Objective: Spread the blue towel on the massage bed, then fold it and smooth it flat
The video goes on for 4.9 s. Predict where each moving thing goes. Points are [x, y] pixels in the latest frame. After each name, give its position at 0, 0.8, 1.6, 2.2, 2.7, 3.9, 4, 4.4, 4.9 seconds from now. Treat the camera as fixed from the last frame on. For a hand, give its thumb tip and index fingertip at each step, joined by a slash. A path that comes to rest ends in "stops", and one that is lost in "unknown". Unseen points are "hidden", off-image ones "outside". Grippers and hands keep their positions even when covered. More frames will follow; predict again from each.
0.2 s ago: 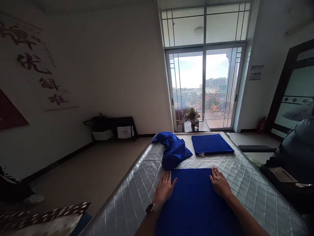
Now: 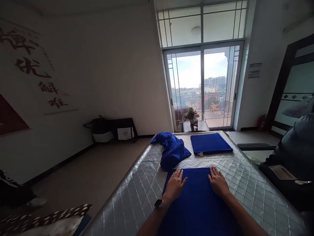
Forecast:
folded blue towel: [196, 201] [196, 201] [196, 201] [197, 193] [197, 195] [205, 224] [201, 216] [195, 200] [199, 205]
left hand: [187, 178]/[183, 170] [176, 174]/[172, 169] [173, 172]/[174, 170] [171, 172]/[173, 171] [167, 169]/[167, 168] [149, 175]/[149, 170] [161, 175]/[159, 171] [173, 176]/[172, 175] [170, 174]/[173, 172]
right hand: [209, 176]/[211, 168] [210, 175]/[212, 168] [215, 173]/[215, 166] [219, 169]/[215, 165] [218, 162]/[218, 161] [251, 170]/[248, 165] [237, 169]/[234, 165] [220, 172]/[217, 173] [222, 173]/[217, 169]

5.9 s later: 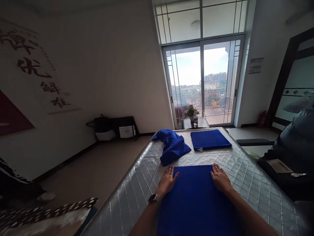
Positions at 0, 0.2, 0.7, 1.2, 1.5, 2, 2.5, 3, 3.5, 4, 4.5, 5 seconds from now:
left hand: [178, 173]/[173, 166] [178, 173]/[173, 166] [181, 170]/[176, 165] [214, 185]/[210, 173] [181, 185]/[175, 176] [197, 194]/[191, 181] [199, 213]/[195, 193] [185, 211]/[174, 195] [206, 220]/[200, 197] [174, 216]/[165, 199] [198, 204]/[193, 187] [190, 182]/[184, 172]
right hand: [212, 173]/[213, 165] [212, 173]/[213, 165] [213, 180]/[213, 171] [214, 181]/[214, 171] [213, 180]/[214, 171] [218, 204]/[220, 190] [221, 209]/[220, 194] [220, 218]/[220, 201] [221, 218]/[221, 202] [222, 217]/[221, 201] [212, 184]/[214, 174] [213, 183]/[214, 174]

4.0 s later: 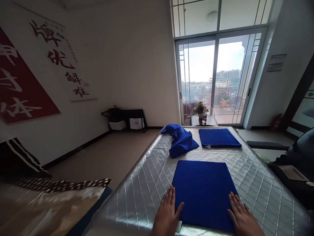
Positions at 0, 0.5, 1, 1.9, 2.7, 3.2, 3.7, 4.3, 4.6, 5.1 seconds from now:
folded blue towel: [204, 193] [204, 193] [204, 193] [204, 193] [204, 193] [204, 193] [202, 193] [204, 191] [203, 190] [203, 185]
left hand: [183, 203]/[174, 187] [207, 196]/[202, 180] [199, 175]/[193, 166] [184, 169]/[180, 163] [219, 171]/[216, 163] [184, 163]/[181, 158] [178, 161]/[179, 160] [179, 162]/[180, 161] [179, 159]/[179, 158] [177, 153]/[177, 152]
right hand: [228, 212]/[228, 198] [221, 180]/[222, 171] [221, 180]/[222, 171] [218, 170]/[220, 163] [219, 170]/[220, 163] [221, 168]/[221, 162] [225, 164]/[224, 163] [228, 159]/[225, 159] [229, 160]/[225, 160] [228, 157]/[226, 155]

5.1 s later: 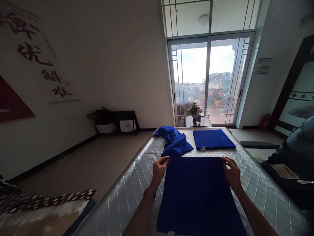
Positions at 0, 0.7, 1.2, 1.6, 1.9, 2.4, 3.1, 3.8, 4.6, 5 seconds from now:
left hand: [169, 159]/[169, 158] [182, 170]/[180, 163] [180, 171]/[175, 163] [210, 181]/[209, 170] [217, 172]/[213, 164] [181, 168]/[176, 162] [183, 169]/[176, 163] [221, 180]/[215, 170] [178, 180]/[172, 171] [178, 180]/[171, 172]
right hand: [223, 161]/[221, 158] [213, 171]/[214, 164] [212, 171]/[213, 164] [214, 172]/[214, 164] [215, 173]/[213, 164] [212, 173]/[213, 166] [211, 175]/[214, 167] [216, 178]/[215, 168] [214, 176]/[215, 167] [217, 191]/[218, 179]

